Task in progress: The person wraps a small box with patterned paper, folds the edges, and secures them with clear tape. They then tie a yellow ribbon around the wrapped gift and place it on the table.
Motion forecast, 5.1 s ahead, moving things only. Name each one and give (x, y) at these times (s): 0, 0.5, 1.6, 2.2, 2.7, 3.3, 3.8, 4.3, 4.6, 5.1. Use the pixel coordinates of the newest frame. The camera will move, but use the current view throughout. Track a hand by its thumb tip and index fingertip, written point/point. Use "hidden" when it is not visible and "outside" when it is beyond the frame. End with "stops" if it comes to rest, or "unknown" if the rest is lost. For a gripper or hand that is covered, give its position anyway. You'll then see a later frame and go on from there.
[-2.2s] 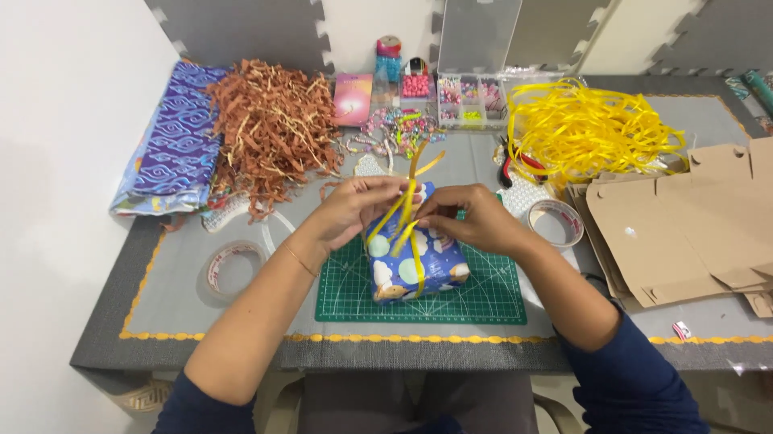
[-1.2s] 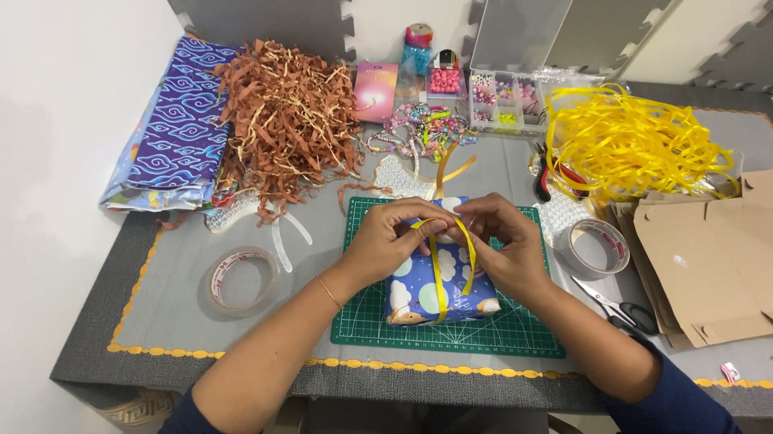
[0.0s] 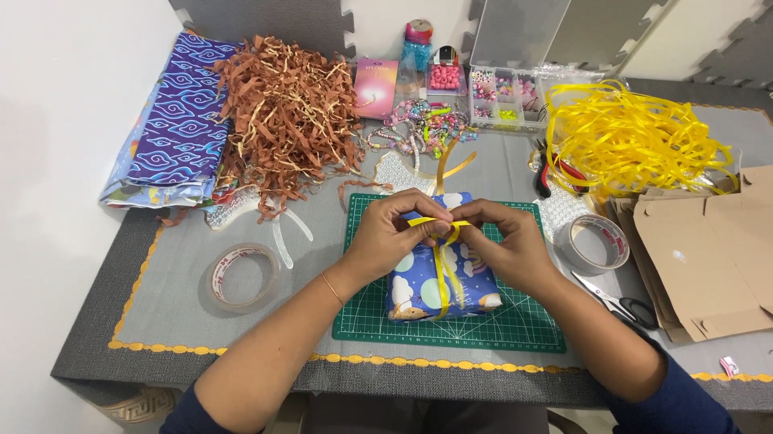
length of yellow ribbon: (441, 231) (440, 231) (435, 246) (441, 256) (448, 257) (446, 254) (445, 256) (446, 257) (448, 262) (447, 265)
left hand: (449, 225)/(451, 220) (446, 223)/(449, 217) (428, 274)/(438, 272) (430, 284)/(435, 289) (441, 271)/(440, 285) (436, 275)/(437, 280) (438, 270)/(439, 275) (437, 270)/(438, 277) (436, 272)/(439, 276) (442, 271)/(445, 279)
right hand: (460, 229)/(446, 217) (454, 238)/(442, 222) (430, 213)/(423, 204) (455, 207)/(442, 210) (463, 212)/(451, 209) (482, 208)/(470, 204) (465, 230)/(455, 232) (458, 257)/(461, 263) (451, 264)/(449, 268) (445, 259)/(448, 266)

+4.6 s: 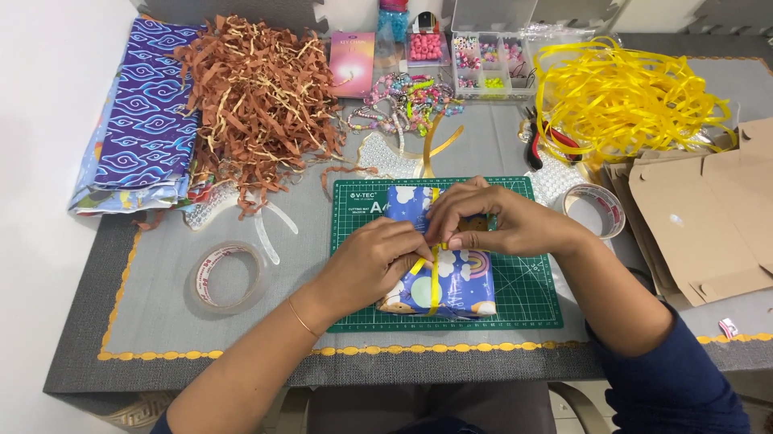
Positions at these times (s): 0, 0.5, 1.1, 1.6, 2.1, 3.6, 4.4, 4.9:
left hand: (426, 257)/(430, 261) (432, 256)/(436, 264) (442, 239)/(426, 218) (435, 245)/(438, 191) (439, 251)/(438, 216) (433, 241)/(431, 241) (433, 243)/(431, 246) (436, 267)/(427, 269)
right hand: (440, 248)/(439, 253) (434, 243)/(438, 249) (446, 253)/(445, 254) (445, 248)/(441, 235) (441, 244)/(438, 234) (437, 245)/(440, 238) (444, 237)/(439, 238) (441, 231)/(439, 227)

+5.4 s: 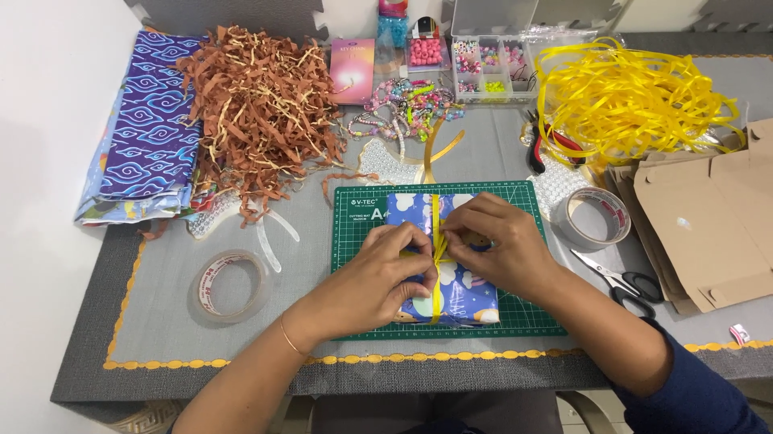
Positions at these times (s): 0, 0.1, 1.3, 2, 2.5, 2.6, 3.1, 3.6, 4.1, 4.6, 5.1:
gift box in blue patterned paper: (437, 257) (437, 257) (437, 257) (437, 257) (434, 255) (430, 251) (416, 294) (421, 299) (422, 300) (418, 297) (395, 256)
length of yellow ribbon: (437, 251) (438, 251) (434, 261) (435, 264) (431, 255) (423, 245) (414, 281) (414, 281) (412, 274) (419, 285) (399, 248)
left hand: (434, 292)/(421, 294) (432, 291)/(421, 294) (427, 275)/(423, 274) (428, 298)/(425, 268) (430, 324)/(429, 269) (392, 299)/(368, 244) (364, 267)/(345, 223) (415, 288)/(400, 281) (404, 277)/(394, 285) (404, 386)/(383, 279) (391, 313)/(358, 243)
right hand: (443, 231)/(441, 227) (444, 229)/(443, 225) (438, 260)/(437, 252) (458, 255)/(452, 243) (467, 210)/(451, 187) (475, 207)/(463, 200) (486, 263)/(474, 251) (419, 272)/(422, 258) (421, 255)/(419, 244) (444, 239)/(431, 226) (427, 295)/(403, 233)

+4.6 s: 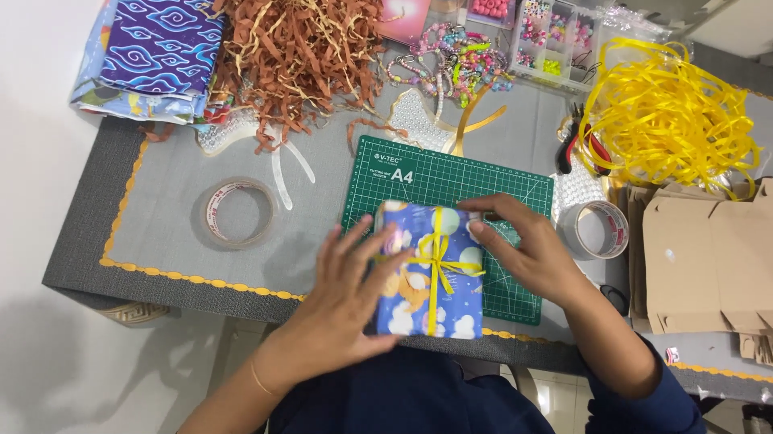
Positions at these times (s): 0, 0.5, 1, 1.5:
gift box in blue patterned paper: (430, 269) (421, 229) (418, 227) (441, 229)
length of yellow ribbon: (436, 262) (431, 226) (428, 226) (448, 227)
left hand: (398, 341)/(409, 251) (408, 283)/(393, 212) (410, 285)/(373, 212) (422, 309)/(393, 230)
right hand: (473, 227)/(460, 207) (445, 275)/(440, 214) (455, 274)/(448, 201) (504, 260)/(501, 217)

